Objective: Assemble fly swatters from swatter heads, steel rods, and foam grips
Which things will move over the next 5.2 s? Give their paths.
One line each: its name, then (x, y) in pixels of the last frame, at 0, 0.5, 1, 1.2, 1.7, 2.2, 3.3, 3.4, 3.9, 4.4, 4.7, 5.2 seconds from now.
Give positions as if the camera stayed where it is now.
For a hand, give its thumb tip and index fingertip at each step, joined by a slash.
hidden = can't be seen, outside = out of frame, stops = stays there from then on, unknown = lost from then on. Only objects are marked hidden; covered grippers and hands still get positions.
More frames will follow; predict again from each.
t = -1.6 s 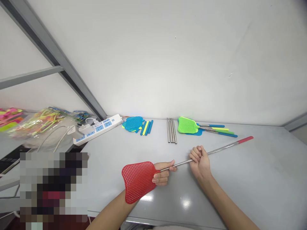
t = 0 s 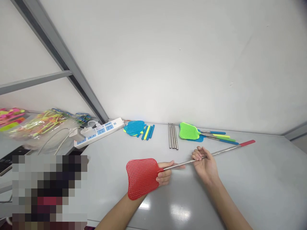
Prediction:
red fly swatter with steel rod and red grip: (188, 162) (190, 154) (189, 150) (189, 149) (183, 152) (178, 154) (181, 164) (181, 165) (180, 168) (178, 165) (185, 157) (183, 159)
left hand: (172, 161)/(180, 165) (162, 153)/(163, 152) (155, 149)/(158, 143) (153, 149)/(155, 141) (160, 150)/(162, 143) (157, 149)/(157, 141) (171, 161)/(182, 173) (171, 161)/(183, 173) (175, 165)/(185, 175) (175, 159)/(183, 169) (158, 150)/(172, 152) (140, 152)/(149, 150)
right hand: (203, 147)/(202, 149) (209, 147)/(208, 145) (220, 150)/(221, 146) (222, 150)/(225, 147) (207, 150)/(209, 149) (207, 148)/(210, 148) (199, 148)/(200, 152) (198, 149)/(199, 152) (193, 151)/(195, 155) (194, 149)/(195, 153) (204, 147)/(207, 150) (200, 148)/(201, 150)

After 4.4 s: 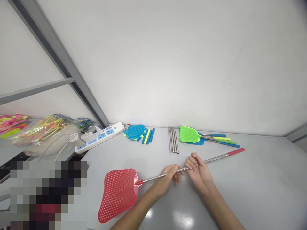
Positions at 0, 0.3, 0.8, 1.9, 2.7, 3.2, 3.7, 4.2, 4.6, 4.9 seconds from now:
red fly swatter with steel rod and red grip: (179, 170) (186, 162) (184, 164) (186, 173) (185, 175) (184, 176) (185, 176) stops
left hand: (176, 164)/(184, 175) (158, 155)/(173, 157) (141, 157)/(150, 155) (143, 162)/(150, 155) (145, 163)/(151, 155) (145, 163)/(151, 155) (146, 164)/(154, 158) (148, 165)/(158, 162) (148, 166)/(157, 166) (149, 166)/(159, 171)
right hand: (195, 154)/(196, 158) (205, 151)/(208, 154) (201, 152)/(203, 155) (202, 163)/(200, 170) (196, 164)/(194, 170) (192, 165)/(187, 167) (191, 164)/(184, 166) (191, 164)/(184, 165) stops

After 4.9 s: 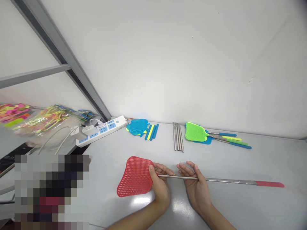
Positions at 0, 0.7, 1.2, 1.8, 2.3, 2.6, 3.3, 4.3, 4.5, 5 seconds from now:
red fly swatter with steel rod and red grip: (193, 178) (193, 178) (197, 167) (197, 169) (197, 170) (197, 171) (195, 169) (193, 169) stops
left hand: (152, 164)/(163, 170) (156, 164)/(164, 170) (161, 159)/(171, 168) (161, 161)/(171, 171) (162, 161)/(172, 171) (162, 161)/(173, 172) (163, 159)/(173, 169) (183, 169)/(183, 168) (184, 169)/(183, 168) (185, 168)/(187, 164)
right hand: (196, 165)/(189, 163) (195, 165)/(187, 163) (196, 156)/(189, 165) (194, 161)/(195, 181) (193, 160)/(193, 180) (191, 161)/(191, 182) (190, 160)/(186, 177) (185, 161)/(179, 176) (186, 160)/(181, 175) (187, 159)/(179, 170)

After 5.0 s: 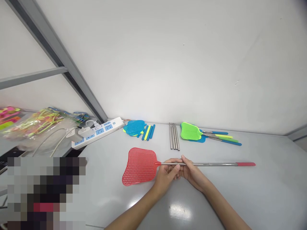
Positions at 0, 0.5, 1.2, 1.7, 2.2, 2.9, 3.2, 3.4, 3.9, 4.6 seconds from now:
red fly swatter with steel rod and red grip: (188, 164) (188, 165) (188, 164) (189, 164) (189, 165) (191, 165) (192, 165) (192, 165) (193, 163) (199, 162)
left hand: (180, 165)/(182, 162) (180, 166)/(183, 160) (179, 166)/(182, 160) (180, 166)/(183, 162) (182, 167)/(182, 164) (181, 164)/(179, 163) (181, 164)/(179, 163) (180, 163)/(179, 162) (178, 162)/(179, 158) (156, 150)/(163, 153)
right hand: (183, 157)/(175, 168) (182, 157)/(171, 164) (184, 156)/(172, 164) (183, 157)/(174, 166) (183, 157)/(177, 168) (182, 157)/(179, 165) (182, 157)/(179, 166) (183, 157)/(179, 166) (183, 155)/(181, 164) (188, 152)/(186, 158)

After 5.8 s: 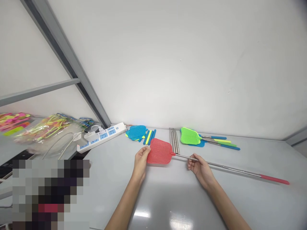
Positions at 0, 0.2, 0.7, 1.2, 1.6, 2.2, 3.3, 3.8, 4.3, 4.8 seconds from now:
red fly swatter with steel rod and red grip: (205, 162) (208, 162) (217, 161) (214, 161) (216, 160) (215, 161) (208, 159) (209, 147) (204, 143) (202, 144)
left hand: (151, 149)/(152, 150) (152, 150)/(154, 152) (156, 154)/(159, 158) (154, 157)/(155, 162) (156, 158)/(155, 165) (156, 156)/(155, 161) (156, 151)/(160, 150) (162, 155)/(166, 154) (160, 155)/(162, 153) (161, 156)/(163, 154)
right hand: (195, 154)/(193, 160) (197, 153)/(195, 161) (204, 152)/(204, 163) (203, 152)/(203, 162) (203, 152)/(204, 162) (201, 152)/(202, 163) (202, 150)/(199, 151) (215, 133)/(218, 144) (210, 130)/(210, 142) (206, 132)/(207, 143)

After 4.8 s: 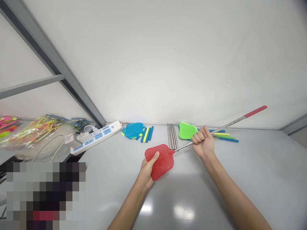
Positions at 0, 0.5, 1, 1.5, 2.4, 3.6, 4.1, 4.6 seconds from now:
right hand: (204, 126)/(206, 138) (203, 127)/(203, 139) (200, 129)/(201, 140) (199, 130)/(200, 141) (196, 130)/(198, 142) (196, 127)/(199, 133) (220, 120)/(223, 125) (226, 120)/(229, 125)

